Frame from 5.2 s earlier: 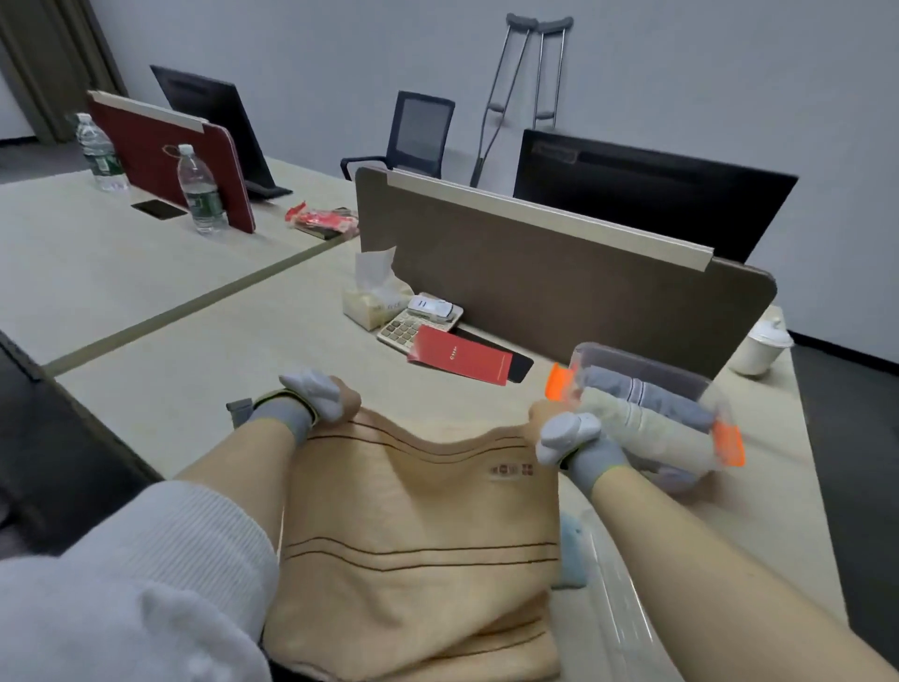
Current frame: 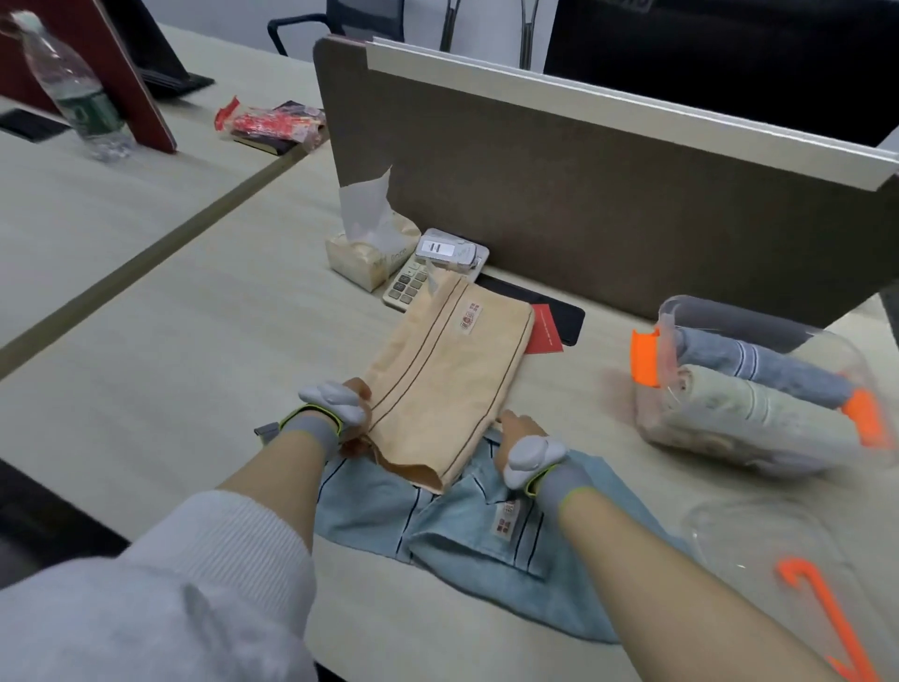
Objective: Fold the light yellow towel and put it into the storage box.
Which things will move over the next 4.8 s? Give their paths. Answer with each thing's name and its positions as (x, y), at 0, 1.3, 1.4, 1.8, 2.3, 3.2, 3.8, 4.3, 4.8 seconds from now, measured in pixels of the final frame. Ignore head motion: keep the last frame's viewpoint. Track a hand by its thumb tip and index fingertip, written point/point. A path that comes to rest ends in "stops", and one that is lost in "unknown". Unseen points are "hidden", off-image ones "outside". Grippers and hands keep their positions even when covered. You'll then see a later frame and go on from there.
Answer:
light yellow striped towel: (447, 377) (439, 368) (444, 371) (447, 371) (451, 364) (451, 358) (452, 362) (453, 361) (444, 356)
left hand: (357, 412)/(351, 404) (376, 398)/(386, 397) (380, 401)/(387, 397) (390, 425)/(401, 420) (412, 411)/(417, 409) (397, 423)/(431, 396) (411, 414)/(430, 391) (411, 395)/(434, 371) (406, 382)/(431, 357)
right hand: (498, 441)/(498, 423) (441, 441)/(435, 457) (454, 441)/(455, 451) (453, 441)/(451, 440) (452, 421)/(455, 417) (457, 409)/(462, 405) (463, 414)/(468, 413) (505, 391)/(490, 392) (464, 386)/(464, 376)

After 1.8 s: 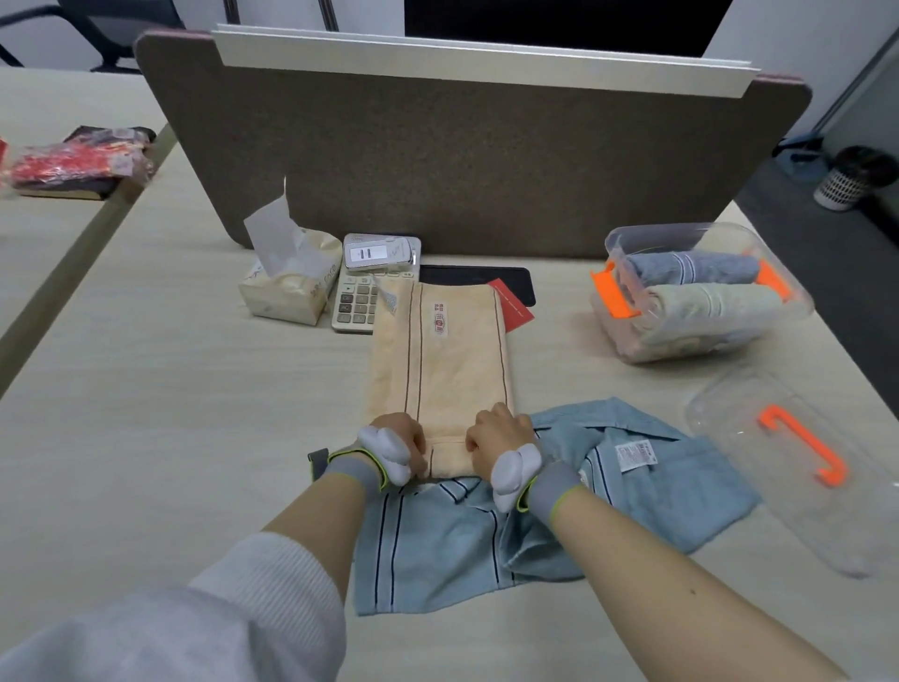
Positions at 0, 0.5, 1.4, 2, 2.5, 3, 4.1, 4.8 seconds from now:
light yellow striped towel: (441, 377) (444, 366) (442, 356) (442, 360) (442, 358) (430, 355) (421, 331) (455, 283)
left hand: (411, 455)/(414, 445) (426, 431)/(427, 426) (421, 451)/(434, 408) (426, 434)/(429, 403) (416, 416)/(425, 382) (405, 405)/(417, 369) (400, 344)/(408, 311) (420, 302)/(431, 269)
right hand: (479, 441)/(471, 440) (469, 423)/(465, 418) (465, 409)/(462, 402) (470, 411)/(470, 407) (500, 372)/(481, 378) (461, 383)/(452, 374) (448, 354)/(437, 324) (487, 310)/(466, 281)

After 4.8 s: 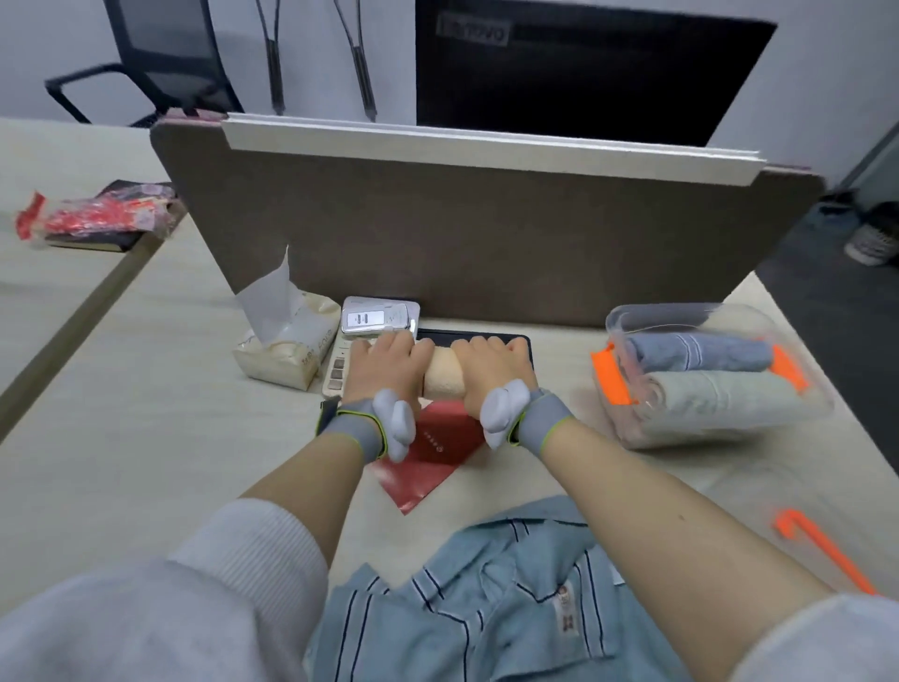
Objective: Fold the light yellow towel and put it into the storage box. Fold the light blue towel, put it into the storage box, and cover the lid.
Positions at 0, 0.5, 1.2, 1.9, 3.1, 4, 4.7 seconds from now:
light yellow striped towel: (442, 373) (704, 350) (734, 319) (736, 332) (753, 342) (705, 353) (705, 353)
light blue striped towel: (506, 605) (506, 605) (506, 605) (506, 605) (506, 605) (532, 626) (529, 574)
left hand: (410, 383)/(424, 347) (634, 356)/(667, 314) (678, 337)/(681, 296) (691, 343)/(690, 317) (589, 350)/(583, 341) (345, 606)/(357, 563) (316, 551)/(329, 511)
right hand: (480, 391)/(461, 360) (712, 378)/(699, 331) (736, 345)/(718, 341) (739, 335)/(714, 318) (706, 354)/(672, 336) (474, 553)/(455, 536) (472, 509)/(458, 469)

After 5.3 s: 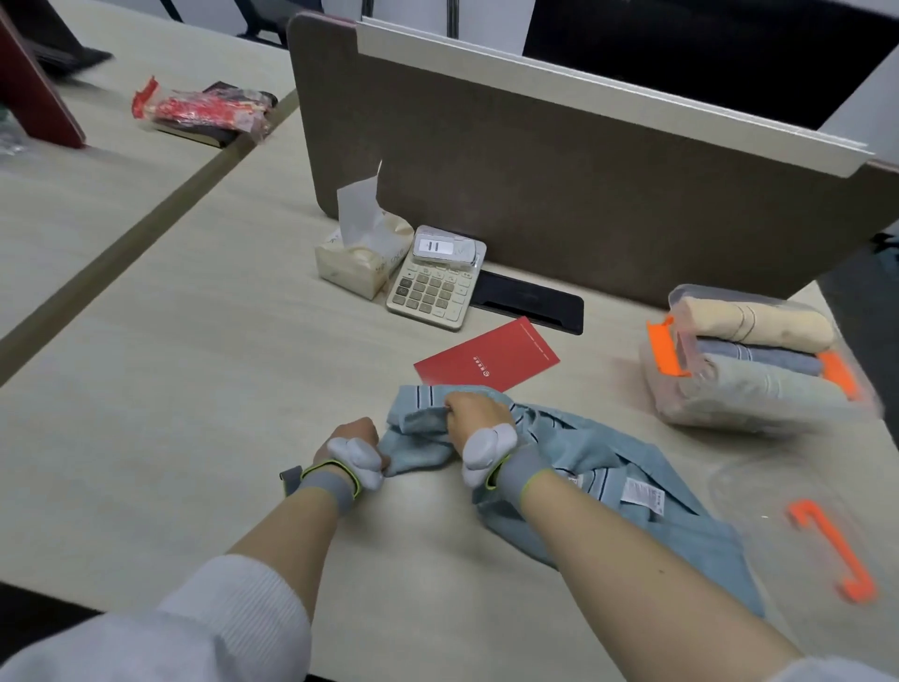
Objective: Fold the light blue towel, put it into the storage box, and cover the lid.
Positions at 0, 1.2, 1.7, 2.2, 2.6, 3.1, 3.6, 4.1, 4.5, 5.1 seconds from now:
light blue striped towel: (562, 485) (496, 214) (587, 8) outside (584, 14) (473, 248) (439, 377) stops
left hand: (379, 457)/(371, 448) outside unknown
right hand: (463, 423)/(457, 427) outside unknown

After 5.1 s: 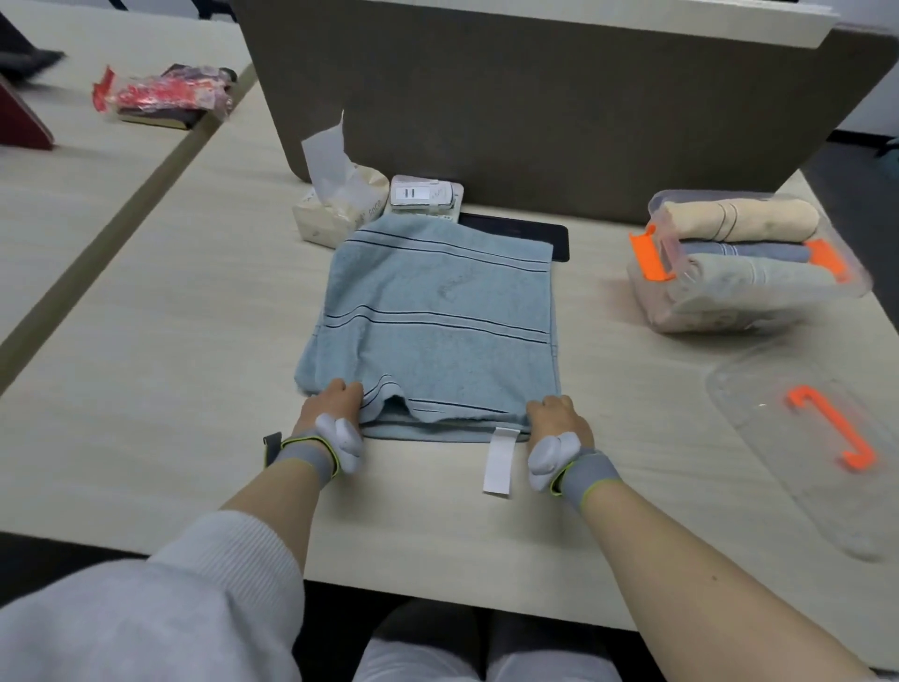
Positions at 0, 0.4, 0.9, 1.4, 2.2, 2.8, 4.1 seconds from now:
light blue striped towel: (438, 330) (436, 342) (430, 352) (426, 360) (459, 352) (465, 341) (459, 343)
left hand: (345, 426)/(355, 407) (309, 404)/(320, 392) (282, 415)/(284, 409) (290, 460)/(301, 445) (357, 343)/(359, 362) (376, 289)/(365, 288) (372, 293)/(382, 304)
right hand: (533, 434)/(523, 423) (555, 393)/(549, 399) (534, 419)/(531, 429) (499, 476)/(504, 440) (585, 359)/(577, 353) (542, 296)/(545, 284) (520, 319)/(513, 290)

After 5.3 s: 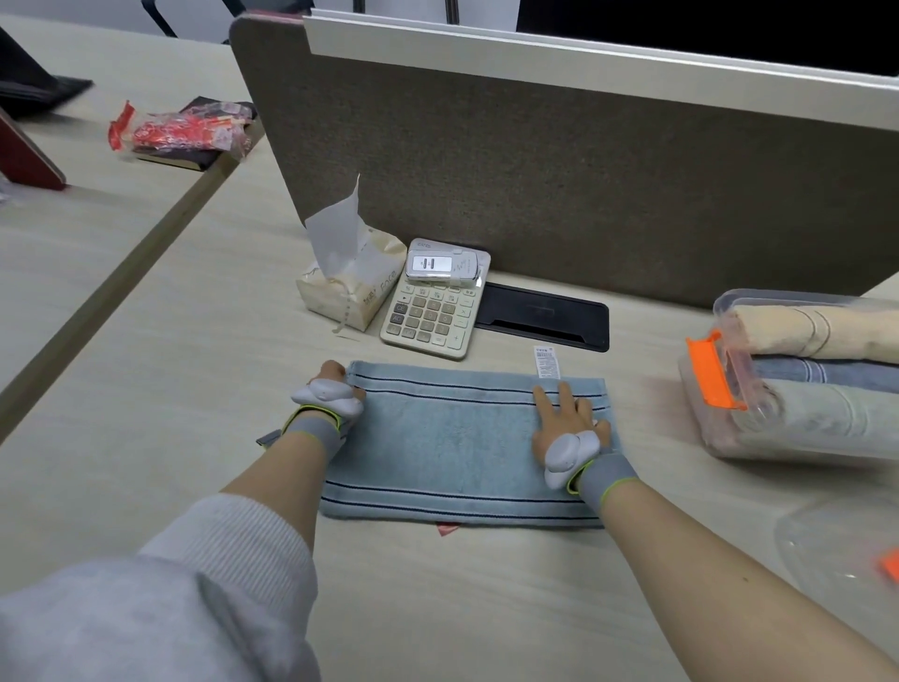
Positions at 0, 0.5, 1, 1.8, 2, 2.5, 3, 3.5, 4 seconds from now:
light blue striped towel: (471, 446) (480, 450) (476, 521) (501, 543) (540, 543) (558, 557) (555, 542) (553, 535) (552, 532)
left hand: (348, 387)/(339, 384) (372, 412)/(381, 379) (357, 535)/(343, 521) outside/(464, 642) outside/(550, 633) outside/(547, 651) outside/(547, 653) outside/(544, 636) (531, 645)/(534, 613)
right hand: (542, 430)/(536, 384) (521, 425)/(518, 410) (456, 545)/(453, 521) (547, 680)/(526, 644) (646, 653)/(611, 619) outside (636, 650)/(631, 645) (622, 645)/(615, 639) (627, 636)/(623, 622)

